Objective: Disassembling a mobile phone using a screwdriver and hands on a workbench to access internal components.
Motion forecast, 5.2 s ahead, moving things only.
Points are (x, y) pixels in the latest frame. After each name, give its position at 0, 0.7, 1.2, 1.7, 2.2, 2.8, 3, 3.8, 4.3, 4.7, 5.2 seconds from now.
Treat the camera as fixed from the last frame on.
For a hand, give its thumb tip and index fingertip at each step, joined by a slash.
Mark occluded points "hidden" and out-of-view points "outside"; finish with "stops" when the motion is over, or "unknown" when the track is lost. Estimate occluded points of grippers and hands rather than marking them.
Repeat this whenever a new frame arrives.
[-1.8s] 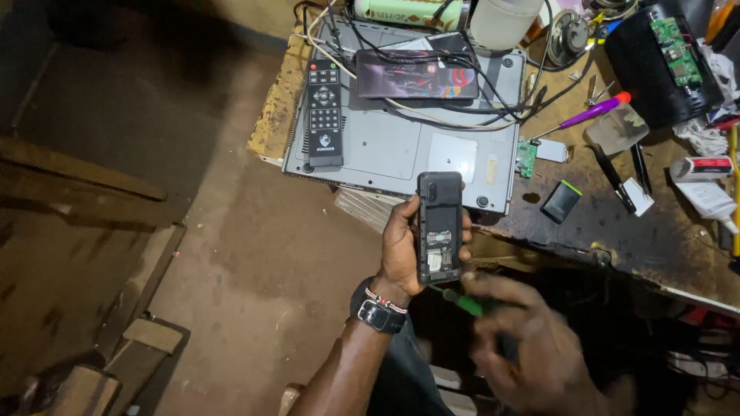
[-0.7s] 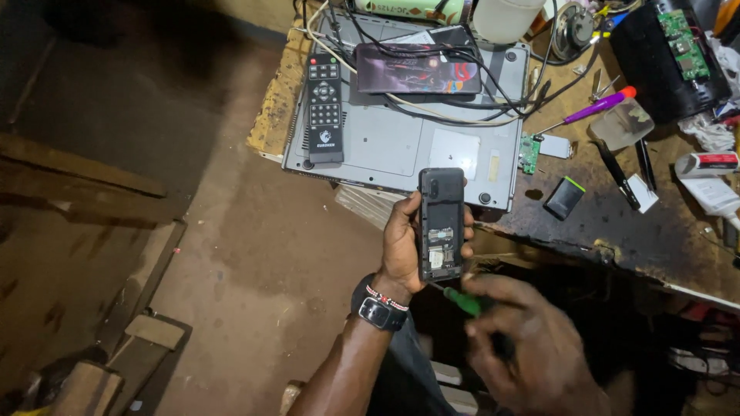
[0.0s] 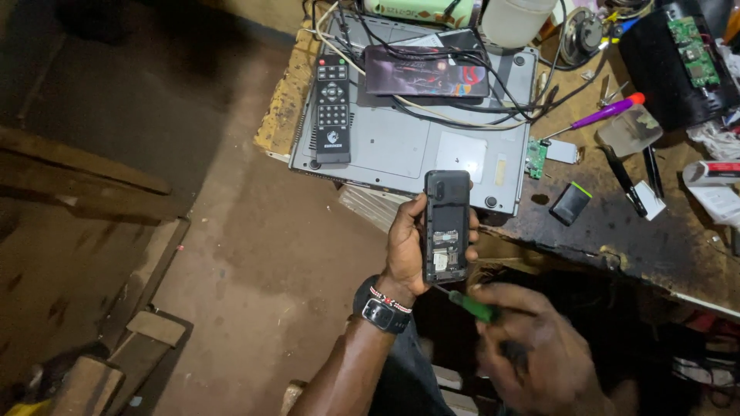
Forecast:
green screwdriver: (471, 305) (523, 302) (612, 179) (624, 193) stops
left hand: (422, 197)/(471, 190) (422, 195)/(473, 185) (430, 195)/(480, 195) (427, 195)/(434, 221) (425, 195)/(458, 195) (444, 201)/(459, 207) (435, 198)/(454, 218) (428, 196)/(450, 221) (461, 212)/(452, 210) (444, 207)/(429, 171) (425, 201)/(421, 175)
right hand: (482, 335)/(488, 333) (554, 336)/(555, 329) (613, 217)/(618, 199) (448, 270)/(465, 251) (482, 265)/(476, 242) (469, 278)/(461, 258) (460, 278)/(460, 255) (461, 278)/(462, 264) (473, 278)/(468, 264) (464, 281)/(466, 268) (460, 267)/(466, 259)

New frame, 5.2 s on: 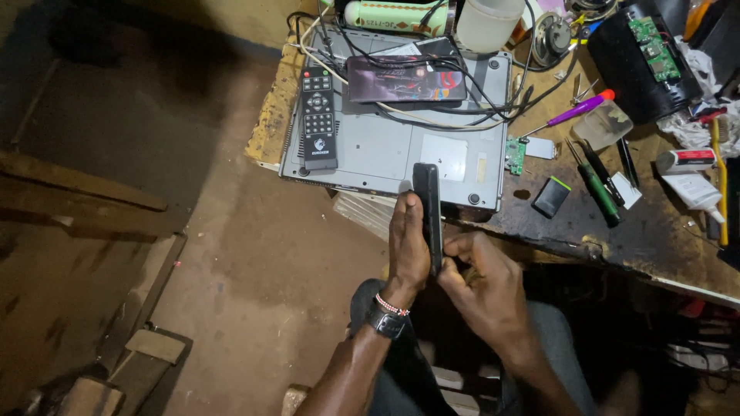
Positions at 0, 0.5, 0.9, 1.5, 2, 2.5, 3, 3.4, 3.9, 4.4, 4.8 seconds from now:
black mobile phone body: (430, 218) (432, 222) (431, 220) (429, 220) (432, 222) (435, 220) (444, 220) (439, 220) (450, 215) (457, 222) (456, 223)
left hand: (408, 201)/(406, 178) (413, 198)/(432, 210) (410, 189)/(432, 202) (409, 185)/(432, 199) (415, 196)/(430, 211) (428, 196)/(433, 214) (430, 198)/(431, 216) (425, 196)/(431, 214) (472, 230)/(445, 205) (455, 217)/(447, 198) (445, 210)/(445, 192)
right hand: (445, 263)/(450, 255) (445, 237)/(449, 227) (442, 217)/(446, 207) (444, 200)/(434, 150) (439, 178)/(423, 157) (447, 187)/(434, 159) (466, 230)/(462, 178) (457, 260)/(451, 205) (473, 254)/(468, 209) (476, 235)/(475, 192) (475, 250)/(475, 187)

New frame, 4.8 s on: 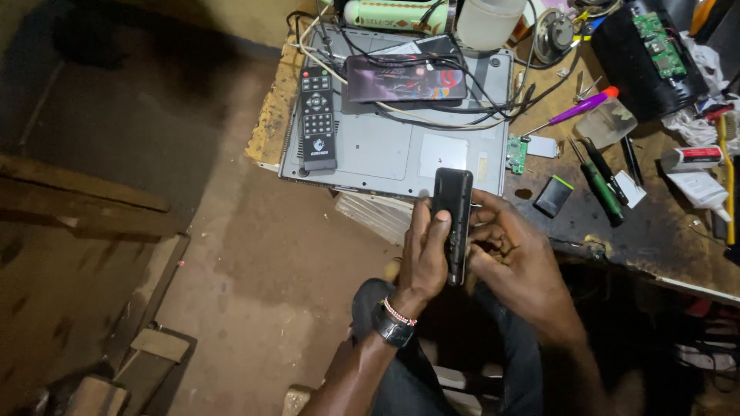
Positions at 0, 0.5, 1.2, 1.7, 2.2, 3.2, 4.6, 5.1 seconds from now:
black mobile phone body: (453, 224) (460, 228) (452, 225) (460, 230) (462, 230) (458, 234) (401, 182) (390, 169)
grey phone front cover with keypad: hidden hidden hidden hidden hidden hidden (401, 176) (393, 158)
left hand: (442, 211)/(442, 193) (458, 216)/(456, 206) (442, 209)/(452, 212) (477, 235)/(464, 211) (465, 219)/(468, 212) (448, 215)/(458, 217) (376, 174)/(422, 152) (382, 165)/(414, 144)
right hand: (472, 251)/(472, 188) (477, 238)/(483, 169) (472, 220)/(465, 160) (491, 204)/(473, 172) (491, 208)/(478, 170) (477, 235)/(475, 175) (398, 222)/(424, 184) (407, 189)/(414, 159)

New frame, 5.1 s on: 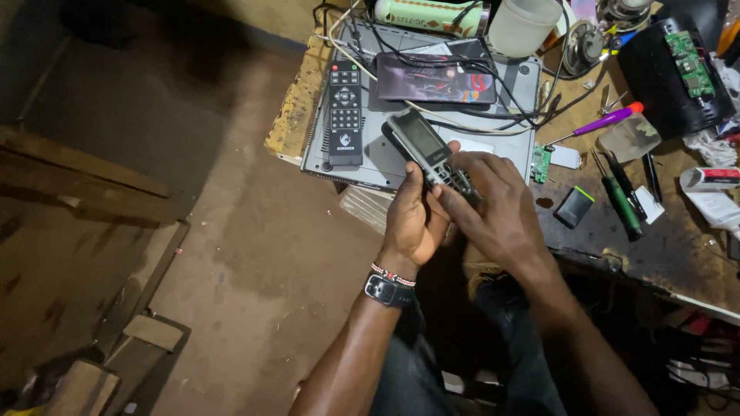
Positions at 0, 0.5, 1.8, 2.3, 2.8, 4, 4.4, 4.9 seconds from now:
black mobile phone body: (421, 169) (419, 167) (411, 185) (456, 225) (463, 229) (466, 226) (468, 233) (469, 233)
grey phone front cover with keypad: (431, 157) (438, 158) (439, 125) (436, 140) stops
left hand: (415, 164)/(447, 145) (416, 167)/(443, 148) (379, 187)/(426, 170) (424, 220)/(467, 202) (432, 220)/(492, 219) (435, 214)/(495, 218) (439, 223)/(470, 204) (443, 222)/(467, 194)
right hand: (441, 189)/(450, 160) (446, 185)/(452, 158) (465, 123)/(457, 105) (490, 251)/(491, 210) (517, 216)/(518, 179) (478, 292)/(474, 289) (498, 250)/(511, 220) (510, 217)/(503, 209)

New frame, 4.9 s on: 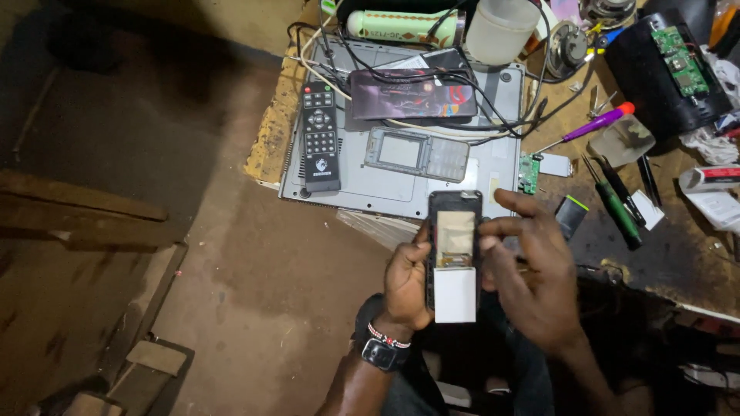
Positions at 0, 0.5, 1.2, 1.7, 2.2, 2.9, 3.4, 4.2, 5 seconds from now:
black mobile phone body: (454, 254) (451, 270) (465, 283) (461, 283) (464, 289) (470, 290) (463, 284) (477, 278) (475, 274)
purple screwdriver with orange cap: (591, 126) (591, 126) (591, 126) (610, 202) (638, 311) (700, 279) (573, 95) stops
left hand: (427, 244)/(451, 212) (419, 225)/(489, 250) (433, 232)/(493, 234) (428, 231)/(489, 246) (436, 235)/(493, 244) (444, 237)/(497, 253) (434, 231)/(487, 253) (449, 224)/(501, 260) (445, 221)/(498, 248)
right hand: (491, 242)/(484, 232) (650, 227)/(652, 212) (592, 203)/(597, 189) (565, 146)/(561, 132) (659, 243)/(645, 234) (637, 259)/(580, 244) (593, 103)/(604, 98) (291, 59)/(301, 51) (241, 4)/(248, 14)

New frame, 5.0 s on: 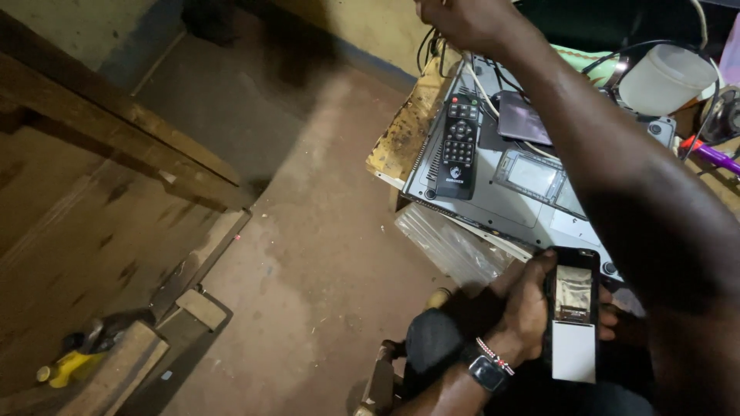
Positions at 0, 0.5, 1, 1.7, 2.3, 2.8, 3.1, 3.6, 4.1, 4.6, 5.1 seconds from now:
black mobile phone body: (573, 311) (573, 316) (575, 326) (594, 340) (596, 344) (597, 343) (601, 348) (606, 356) (603, 354) (594, 350) (599, 358)
long thin metal pry tool: hidden (633, 57) outside outside outside outside outside outside outside outside hidden
left hand: (550, 251)/(608, 292) (551, 257)/(605, 285) (555, 267)/(615, 309) (575, 286)/(631, 324) (588, 292)/(611, 291) (577, 287)/(634, 317) (599, 301)/(625, 309) (636, 336)/(634, 332) (594, 307)/(634, 339) (600, 309)/(638, 313) (576, 326)/(583, 295)
right hand: (425, 8)/(429, 17) (674, 45)/(681, 52) outside/(697, 361) (697, 329)/(678, 324) (664, 324)/(666, 317) (700, 326)/(674, 321) (712, 322)/(678, 315) (727, 315)/(679, 316) (739, 320)/(682, 316) outside/(715, 354) (638, 369)/(636, 350)

